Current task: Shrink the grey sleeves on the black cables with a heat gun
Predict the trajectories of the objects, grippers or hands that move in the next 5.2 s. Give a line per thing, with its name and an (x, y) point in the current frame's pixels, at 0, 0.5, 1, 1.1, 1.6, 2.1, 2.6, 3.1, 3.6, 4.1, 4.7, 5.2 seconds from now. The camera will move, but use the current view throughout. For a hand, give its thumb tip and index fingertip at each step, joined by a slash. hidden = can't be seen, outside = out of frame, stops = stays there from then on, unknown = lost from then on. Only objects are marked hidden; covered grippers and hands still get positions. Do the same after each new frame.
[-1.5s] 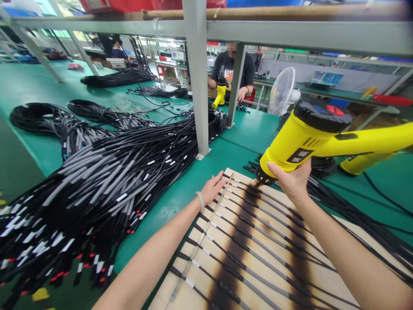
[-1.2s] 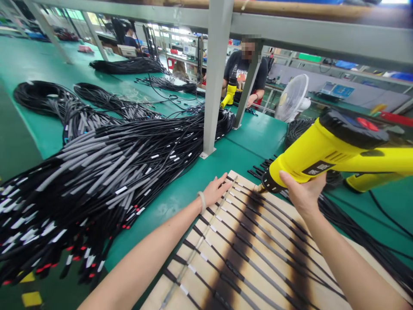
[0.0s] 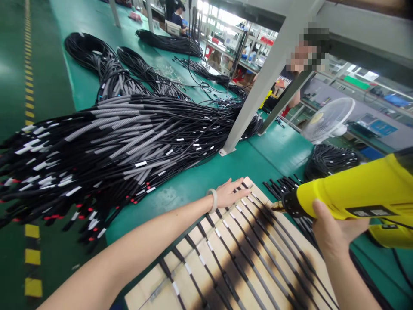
yellow heat gun: (366, 193) (387, 214) (372, 199) (364, 196) (360, 190) (352, 173) (350, 171) (349, 168) (348, 170) (354, 174) (365, 183) (385, 202)
right hand: (308, 199)/(343, 188) (322, 217)/(353, 208) (312, 206)/(342, 196) (311, 203)/(335, 195) (310, 199)/(333, 191) (311, 185)/(328, 178) (312, 182)/(327, 174) (309, 181)/(325, 172) (307, 183)/(324, 175) (308, 185)/(330, 177) (309, 193)/(328, 185) (319, 210)/(338, 204)

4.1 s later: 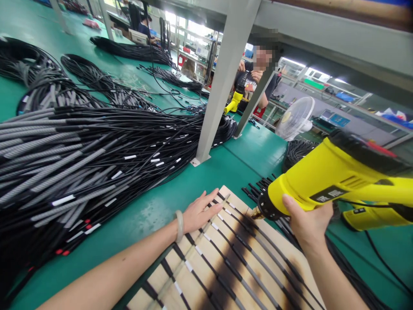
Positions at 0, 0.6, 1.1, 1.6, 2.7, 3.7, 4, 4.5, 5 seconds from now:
yellow heat gun: (323, 178) (334, 188) (356, 208) (373, 226) (348, 204) (338, 202) (342, 208) (378, 243) (374, 237)
right hand: (281, 196)/(302, 182) (283, 206)/(301, 192) (296, 225)/(313, 213) (299, 244)/(321, 228) (288, 223)/(307, 207) (283, 223)/(301, 204) (278, 231)/(299, 214) (295, 263)/(315, 240) (299, 256)/(320, 236)

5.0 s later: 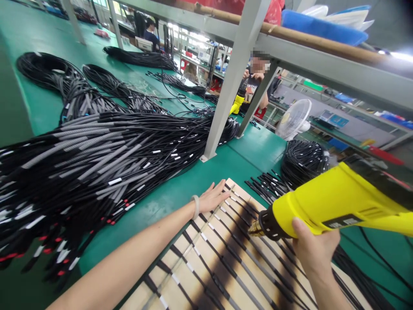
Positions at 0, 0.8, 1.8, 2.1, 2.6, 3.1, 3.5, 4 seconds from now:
yellow heat gun: (337, 200) (312, 178) (314, 182) (319, 185) (326, 197) (343, 215) (359, 229) (347, 220)
left hand: (231, 192)/(229, 181) (229, 191)/(228, 181) (228, 191)/(226, 182) (229, 191)/(227, 182) (228, 192)/(228, 182) (229, 192)/(228, 181) (222, 191)/(222, 181) (218, 193)/(221, 184)
right hand: (287, 218)/(303, 206) (280, 193)/(293, 183) (279, 199)/(292, 189) (278, 204)/(293, 194) (277, 214)/(293, 207) (286, 231)/(304, 222) (293, 241)/(310, 235) (290, 236)/(308, 222)

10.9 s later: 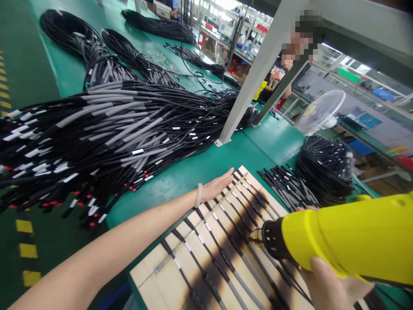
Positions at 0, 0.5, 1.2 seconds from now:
yellow heat gun: (374, 241) (375, 251) (362, 220)
right hand: (301, 255)/(322, 231) (304, 260)/(319, 235) (301, 228)/(321, 206)

